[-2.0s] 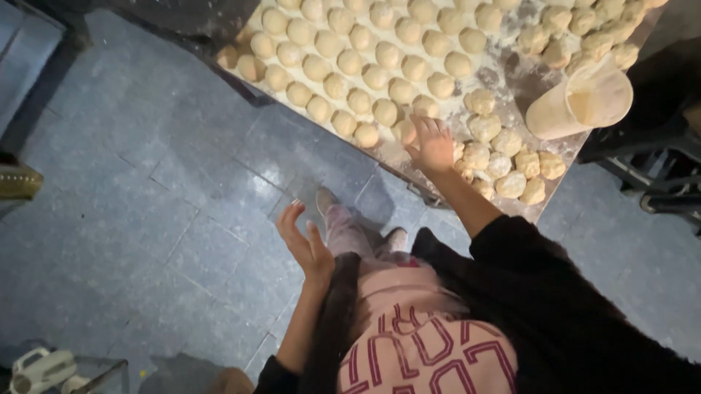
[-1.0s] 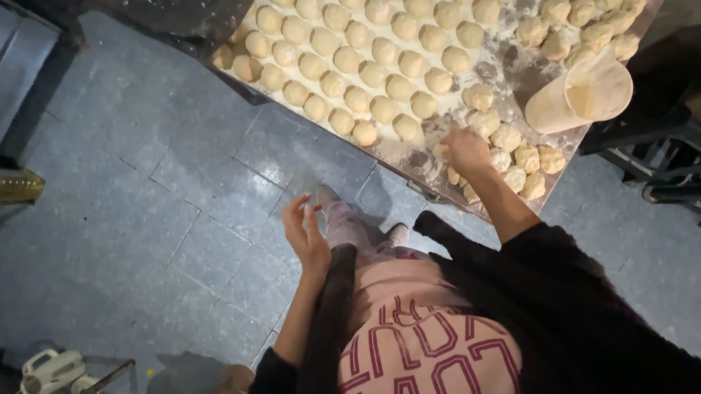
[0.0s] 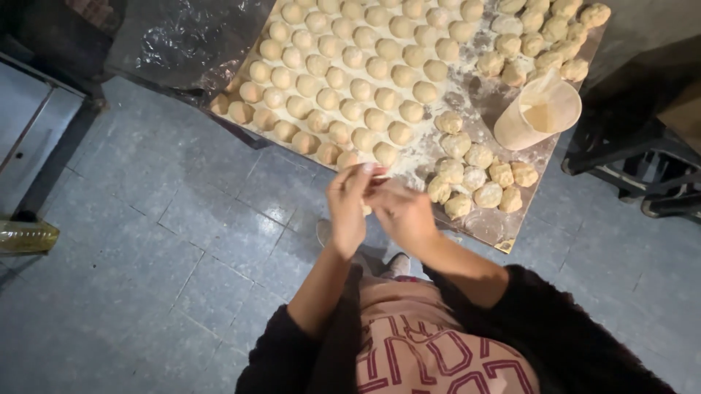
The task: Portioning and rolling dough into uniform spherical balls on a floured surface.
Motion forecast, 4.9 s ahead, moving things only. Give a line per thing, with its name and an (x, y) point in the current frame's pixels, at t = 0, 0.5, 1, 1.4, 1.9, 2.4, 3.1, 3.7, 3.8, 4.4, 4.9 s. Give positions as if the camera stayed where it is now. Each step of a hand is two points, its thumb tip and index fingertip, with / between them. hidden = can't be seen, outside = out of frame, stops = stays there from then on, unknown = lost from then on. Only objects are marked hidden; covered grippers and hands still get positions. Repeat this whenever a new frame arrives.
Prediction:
dough ball: (368, 200) (362, 211) (363, 196) (351, 213) (335, 200) hidden hidden hidden hidden hidden (393, 160)
left hand: (358, 165)/(368, 167) (361, 178)/(372, 171) (369, 177)/(372, 168) (348, 175)/(360, 180) (326, 164)/(339, 166) (283, 198)/(371, 139) (322, 175)/(409, 147) (359, 238)/(376, 177) (347, 228)/(382, 162) (340, 187)/(397, 140) (327, 212)/(299, 198)
right hand: (372, 199)/(368, 193) (374, 204)/(370, 203) (365, 196)/(369, 194) (364, 211)/(354, 202) (351, 224)/(345, 213) (336, 274)/(328, 213) (342, 255)/(335, 212) (353, 260)/(344, 221) (355, 252)/(347, 210) (354, 260)/(352, 223) (396, 179)/(394, 148)

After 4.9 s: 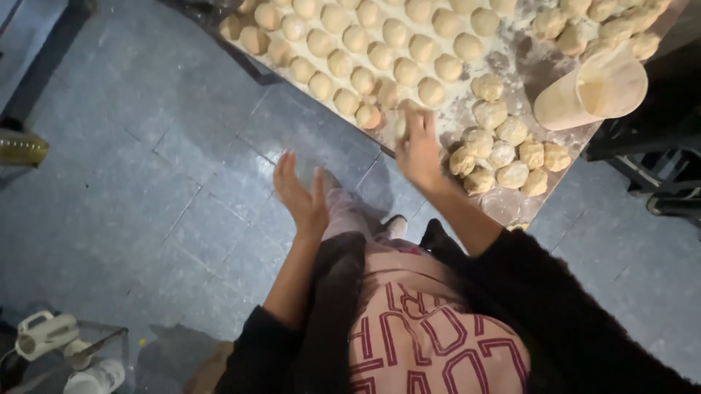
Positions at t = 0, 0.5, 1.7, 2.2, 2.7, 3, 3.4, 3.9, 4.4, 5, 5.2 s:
translucent plastic flour jug: (592, 93) (592, 93) (592, 93) (592, 93) (592, 93) (592, 93) (592, 93) (592, 93) (537, 53) (607, 43) (645, 40)
black plastic sheet: (197, 9) hidden hidden outside outside outside outside outside stops
dough ball: (402, 124) (385, 127) hidden hidden hidden hidden hidden (359, 130) stops
rough dough lump: (486, 88) (486, 88) (486, 88) (486, 88) (486, 88) (486, 88) (486, 88) (486, 88) (486, 88) (452, 63) (503, 66)
left hand: (323, 175)/(293, 156) (302, 192)/(281, 181) outside outside outside outside outside (96, 47)/(81, 38) (274, 130)/(270, 119) (445, 87)/(439, 62) (484, 91)/(489, 78)
right hand: (402, 146)/(404, 111) (390, 137)/(381, 117) unknown

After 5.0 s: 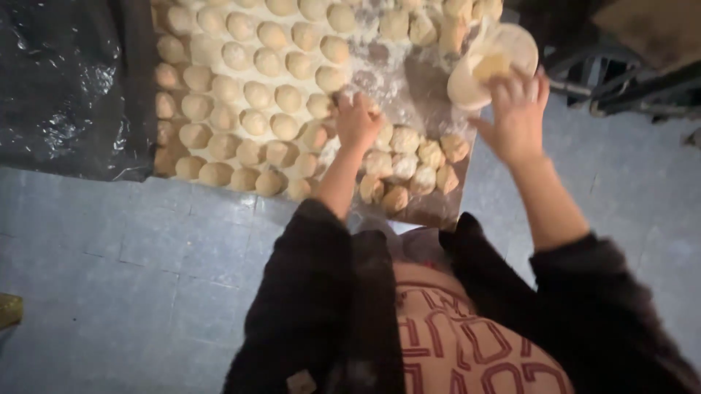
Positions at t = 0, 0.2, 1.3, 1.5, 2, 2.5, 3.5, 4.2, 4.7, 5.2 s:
translucent plastic flour jug: (492, 66) (520, 53) (578, 11) (578, 11) (578, 11) (578, 11) (559, 46) (562, 83) (407, 48) (464, 212)
rough dough lump: (366, 112) (408, 98) (451, 54) (443, 60) (448, 57) (444, 66) (438, 101) hidden hidden hidden
rough dough lump: hidden hidden outside outside outside outside (473, 23) hidden hidden hidden
left hand: (376, 117)/(361, 97) (414, 105)/(413, 93) (458, 87)/(444, 76) (442, 63)/(430, 55) (445, 76)/(423, 77) (460, 71)/(442, 66) (501, 95)/(469, 101) (495, 125)/(470, 92) (364, 85)/(334, 61) (441, 254)/(392, 257)
right hand: (473, 121)/(489, 86) (522, 105)/(538, 86) (434, 1)/outside (437, 24)/(429, 20) outside outside (489, 35)/(468, 28) (434, 137)/(411, 131) (373, 27)/(348, 29) outside

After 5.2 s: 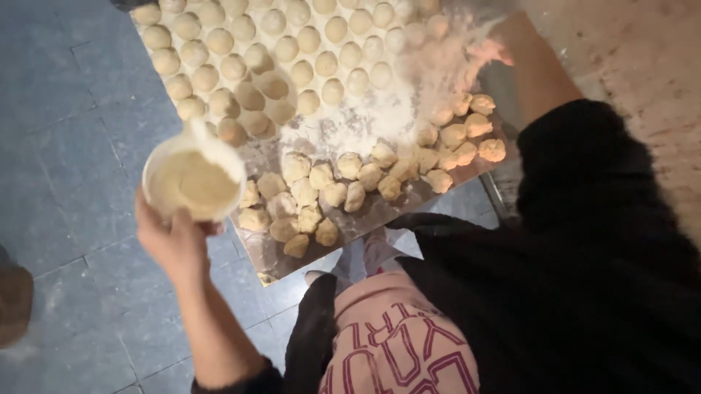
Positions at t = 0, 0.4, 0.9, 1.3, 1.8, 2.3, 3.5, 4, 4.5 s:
translucent plastic flour jug: (195, 178) (131, 283) (68, 328) (109, 248) (123, 195) (121, 270) (241, 285) stops
dough ball: hidden hidden hidden hidden hidden hidden (347, 214) (368, 247) (355, 253)
left hand: (181, 215)/(148, 178) (138, 312)/(100, 282) (88, 349)/(52, 321) (124, 266)/(94, 236) (120, 211)/(96, 184) (124, 292)/(89, 265) (274, 300)/(260, 289) (347, 210)/(355, 194) (332, 215)/(342, 197)
right hand: (410, 26)/(401, 18) (388, 51)/(382, 43) (222, 87)/(227, 63) (155, 246)/(157, 230) (157, 121)/(148, 88) (292, 74)/(283, 52) (354, 213)/(349, 205) (368, 235)/(371, 221) (351, 233)/(357, 226)

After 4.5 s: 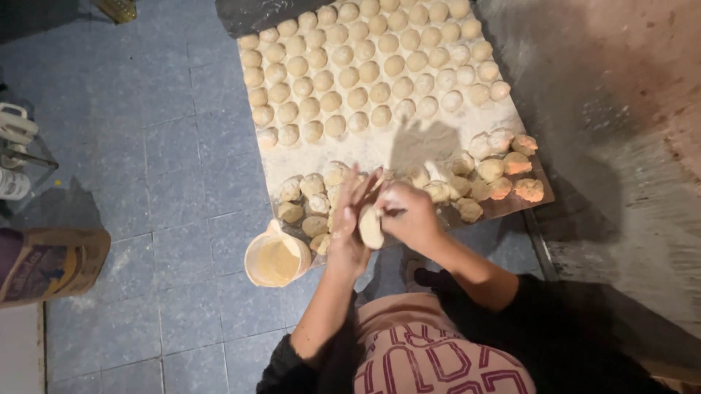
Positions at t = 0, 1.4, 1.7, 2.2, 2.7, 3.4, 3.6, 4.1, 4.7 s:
dough ball: (371, 227) (361, 213) (363, 218) (362, 206) (362, 210) (361, 211) (358, 209) (365, 200) (367, 201)
left hand: (358, 189)/(370, 178) (354, 182)/(366, 181) (358, 176)/(371, 169) (357, 180)/(362, 172) (358, 178)/(365, 172) (354, 166)/(369, 170) (357, 178)/(367, 179) (367, 173)/(376, 177) (339, 160)/(372, 142)
right hand: (371, 212)/(377, 206) (367, 209)/(370, 204) (373, 206)/(377, 200) (372, 203)/(379, 196) (366, 204)/(368, 200) (371, 201)/(374, 197) (371, 204)/(369, 201) (373, 199)/(374, 204) (382, 195)/(385, 184)

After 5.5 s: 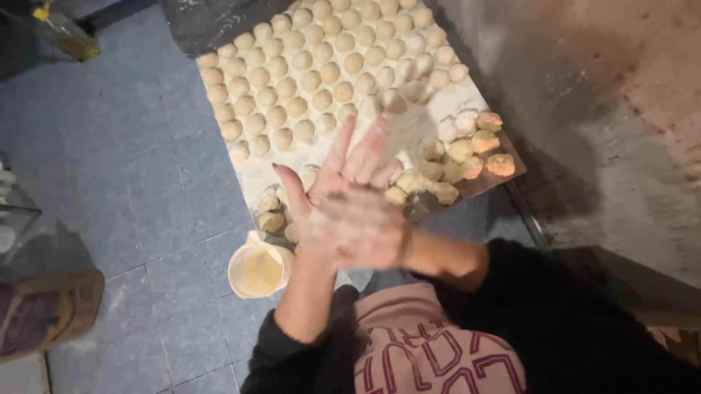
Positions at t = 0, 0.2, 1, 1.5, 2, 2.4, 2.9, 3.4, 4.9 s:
dough ball: hidden hidden hidden hidden hidden (484, 122) (480, 88) stops
rough dough lump: (490, 121) (490, 121) (490, 121) (490, 121) (490, 121) (490, 121) (490, 123) (491, 125) (361, 188)
left hand: (279, 170)/(365, 129) (297, 167)/(377, 133) (411, 124)/(477, 131) (464, 75)/(543, 58) (472, 73)/(528, 66) (493, 103)/(489, 86) (402, 182)/(383, 167) (391, 191)/(374, 179) (353, 143)/(359, 128)
right hand: (300, 247)/(306, 194) (321, 260)/(315, 218) (416, 207)/(414, 184) (446, 177)/(451, 155) (394, 139)/(390, 126) (460, 119)/(460, 100) (479, 91)/(489, 61) (492, 104)/(493, 92) (364, 172)/(365, 158)

